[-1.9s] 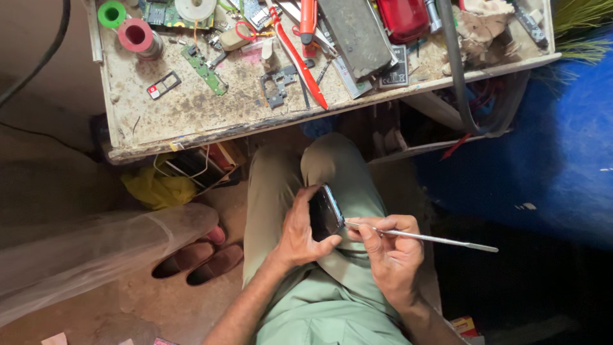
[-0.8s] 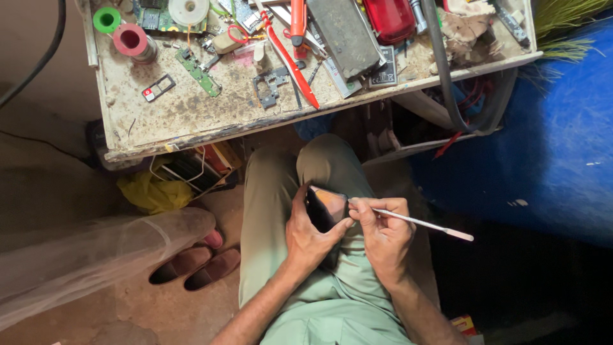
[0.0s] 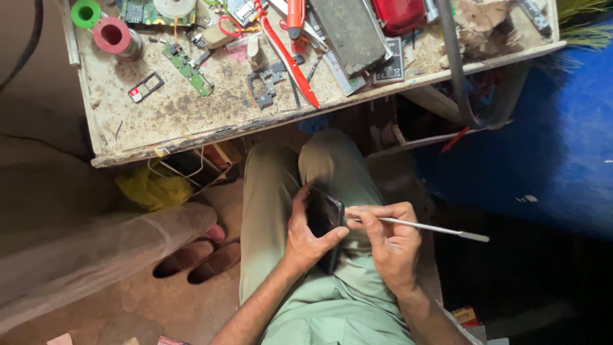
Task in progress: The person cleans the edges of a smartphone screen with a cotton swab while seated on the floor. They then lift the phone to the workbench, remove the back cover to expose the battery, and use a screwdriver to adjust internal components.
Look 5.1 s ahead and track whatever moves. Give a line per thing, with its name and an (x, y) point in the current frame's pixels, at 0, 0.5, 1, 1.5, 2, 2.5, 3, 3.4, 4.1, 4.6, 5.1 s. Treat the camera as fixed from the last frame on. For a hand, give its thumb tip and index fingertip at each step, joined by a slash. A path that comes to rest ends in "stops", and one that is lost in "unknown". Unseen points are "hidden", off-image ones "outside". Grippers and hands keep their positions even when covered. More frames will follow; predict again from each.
thin metal spudger: (417, 225) (417, 225) (417, 231) (413, 227) (434, 220) (423, 225) (393, 255) (387, 254) (402, 260) (415, 238) (417, 225)
left hand: (346, 232)/(309, 184) (344, 236)/(313, 184) (351, 227)/(308, 184) (351, 225)/(306, 184) (341, 248)/(342, 185) (339, 244)/(337, 191) (341, 240)/(334, 187) (340, 244)/(335, 191) (338, 245)/(341, 194) stops
right hand: (367, 216)/(372, 212) (369, 216)/(374, 211) (366, 213)/(373, 211) (364, 211)/(372, 212) (386, 212)/(388, 209) (374, 216)/(378, 211) (352, 217)/(367, 217) (352, 217)/(363, 217) (364, 216)/(381, 223) (367, 216)/(379, 217) (373, 209)/(381, 207)

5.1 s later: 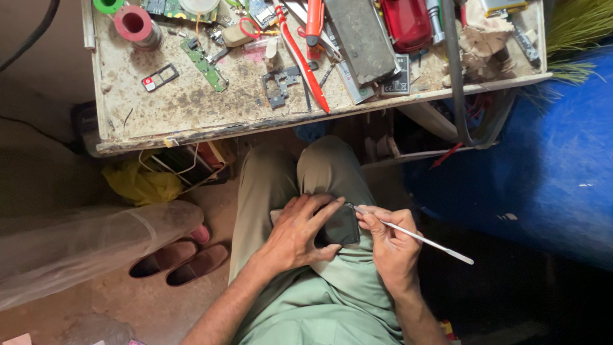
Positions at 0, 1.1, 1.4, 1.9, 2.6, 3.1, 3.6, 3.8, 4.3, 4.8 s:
black smartphone: (321, 225) (323, 216) (325, 218) (323, 216) (326, 216) (327, 215) (319, 207) (319, 210) (320, 229) (328, 230)
thin metal spudger: (412, 235) (414, 236) (404, 236) (410, 229) (395, 229) (381, 228) (411, 244) (414, 245) (390, 217) (430, 249)
left hand: (334, 250)/(341, 199) (339, 199)/(309, 166) (337, 196)/(309, 165) (335, 196)/(307, 165) (344, 201)/(313, 169) (343, 202)/(314, 170) (327, 183)/(304, 158) (329, 189)/(304, 160) (329, 252)/(340, 194) (337, 256)/(344, 205)
right hand: (369, 217)/(377, 215) (369, 223)/(363, 216) (356, 225)/(352, 221) (362, 223)/(356, 221) (351, 226)/(354, 225) (349, 239)/(352, 246) (361, 249)/(357, 249) (363, 245)/(358, 242) (395, 238)/(398, 207) (437, 257)/(408, 234)

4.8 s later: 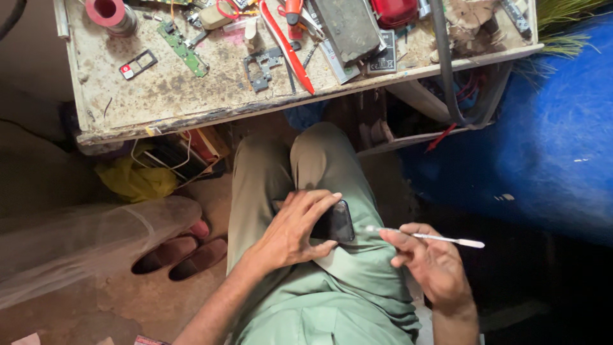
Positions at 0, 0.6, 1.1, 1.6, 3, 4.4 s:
thin metal spudger: (424, 237) (421, 241) (410, 257) (378, 256) (403, 195) (406, 206)
right hand: (431, 244)/(402, 223) (380, 227)/(377, 217) (367, 232)/(370, 223) (359, 220)/(356, 217) (355, 188)/(361, 188) (363, 200)/(366, 199)

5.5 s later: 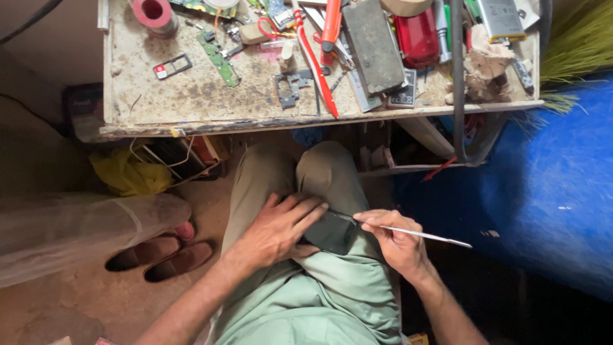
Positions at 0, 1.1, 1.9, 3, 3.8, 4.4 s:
black smartphone: (316, 228) (329, 218) (325, 218) (326, 217) (322, 219) (320, 215)
thin metal spudger: (410, 232) (391, 289) (376, 263) (365, 267) (389, 270) (368, 277)
left hand: (312, 252)/(323, 206) (353, 252)/(308, 186) (350, 250)/(306, 193) (349, 251)/(309, 194) (337, 257)/(309, 193) (329, 249)/(304, 193)
right hand: (366, 223)/(371, 220) (355, 256)/(362, 255) (347, 232)/(353, 226) (349, 232)/(347, 226) (353, 237)/(362, 232) (335, 277)/(341, 242)

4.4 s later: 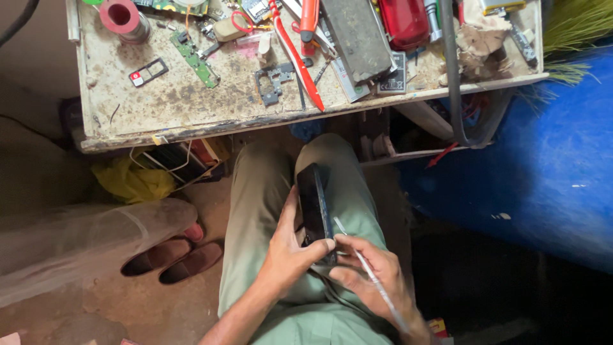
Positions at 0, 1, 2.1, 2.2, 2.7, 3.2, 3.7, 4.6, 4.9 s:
black smartphone: (315, 211) (320, 215) (324, 213) (324, 213) (323, 212) (324, 213) (322, 213) (323, 213) (322, 223)
thin metal spudger: (369, 271) (366, 273) (385, 241) (384, 243) (364, 242) (366, 231) (390, 177) (381, 160) (454, 159)
left hand: (326, 245)/(297, 189) (334, 246)/(298, 183) (344, 244)/(304, 186) (344, 244)/(303, 185) (352, 239)/(304, 187) (347, 244)/(306, 189) (340, 248)/(306, 190) (335, 250)/(310, 192) (326, 264)/(314, 197)
right hand: (335, 273)/(339, 237) (342, 271)/(340, 235) (353, 216)/(358, 206) (352, 216)/(358, 207) (348, 211)/(348, 204) (346, 197)/(348, 191) (352, 176)/(351, 177) (348, 170)/(351, 170) (403, 158)/(404, 157)

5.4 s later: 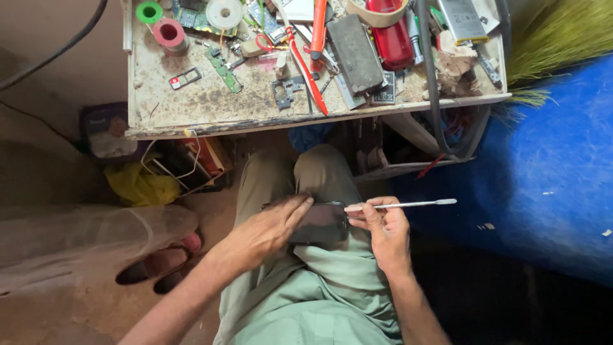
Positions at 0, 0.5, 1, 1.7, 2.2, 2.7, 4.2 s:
thin metal spudger: (400, 205) (395, 217) (354, 205) (322, 249) (338, 234) (377, 214) (384, 218)
left hand: (283, 233)/(308, 198) (284, 242)/(295, 213) (283, 243)/(293, 216) (283, 245)/(294, 218) (286, 245)/(299, 216) (285, 244)/(300, 212) (288, 247)/(303, 218)
right hand: (368, 205)/(367, 203) (356, 221)/(356, 216) (322, 219)/(321, 215) (323, 239)/(314, 231) (329, 225)/(323, 224) (339, 222)/(339, 217) (357, 230)/(352, 224)

